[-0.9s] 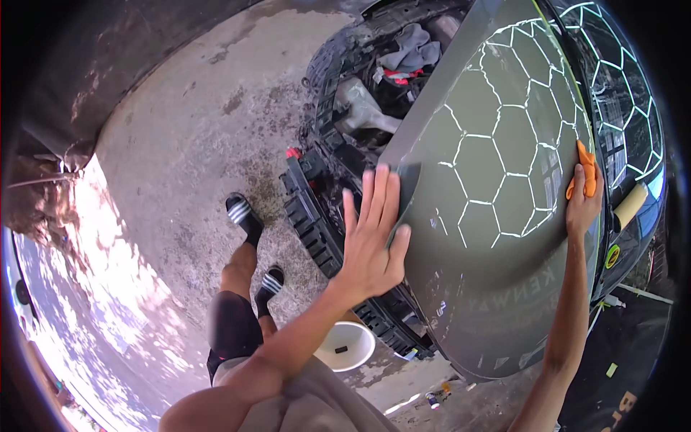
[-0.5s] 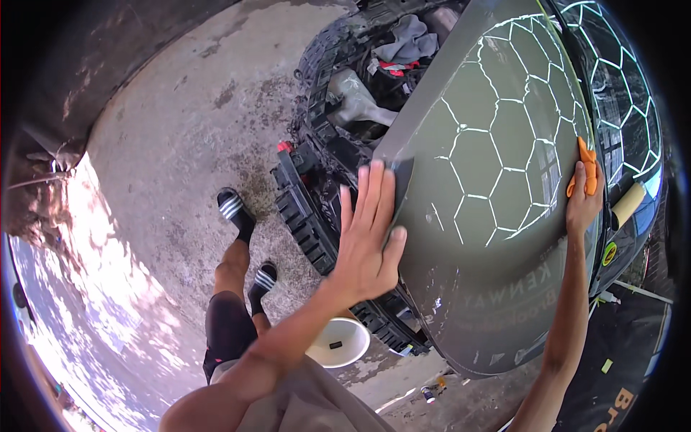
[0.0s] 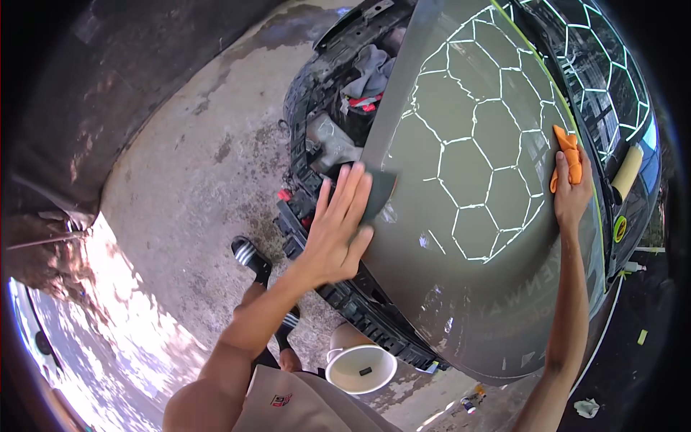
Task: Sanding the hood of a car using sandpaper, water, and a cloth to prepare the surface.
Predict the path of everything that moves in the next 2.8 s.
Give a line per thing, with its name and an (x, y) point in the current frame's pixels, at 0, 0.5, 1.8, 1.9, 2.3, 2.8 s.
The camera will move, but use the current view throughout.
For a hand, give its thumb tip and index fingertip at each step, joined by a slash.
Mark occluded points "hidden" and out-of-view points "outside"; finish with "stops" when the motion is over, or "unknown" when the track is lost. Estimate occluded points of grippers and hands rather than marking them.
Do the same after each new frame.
dark green sandpaper: (375, 191) (405, 75) outside outside outside (227, 32)
orange cloth: (568, 157) (561, 158) outside outside (492, 10) (492, 10)
left hand: (372, 218)/(372, 166) (397, 114)/(398, 69) outside outside outside (243, 19)/(256, 39)
right hand: (562, 153)/(576, 144) (556, 156)/(572, 146) outside outside (470, 3)/(502, 30) (240, 68)/(263, 68)

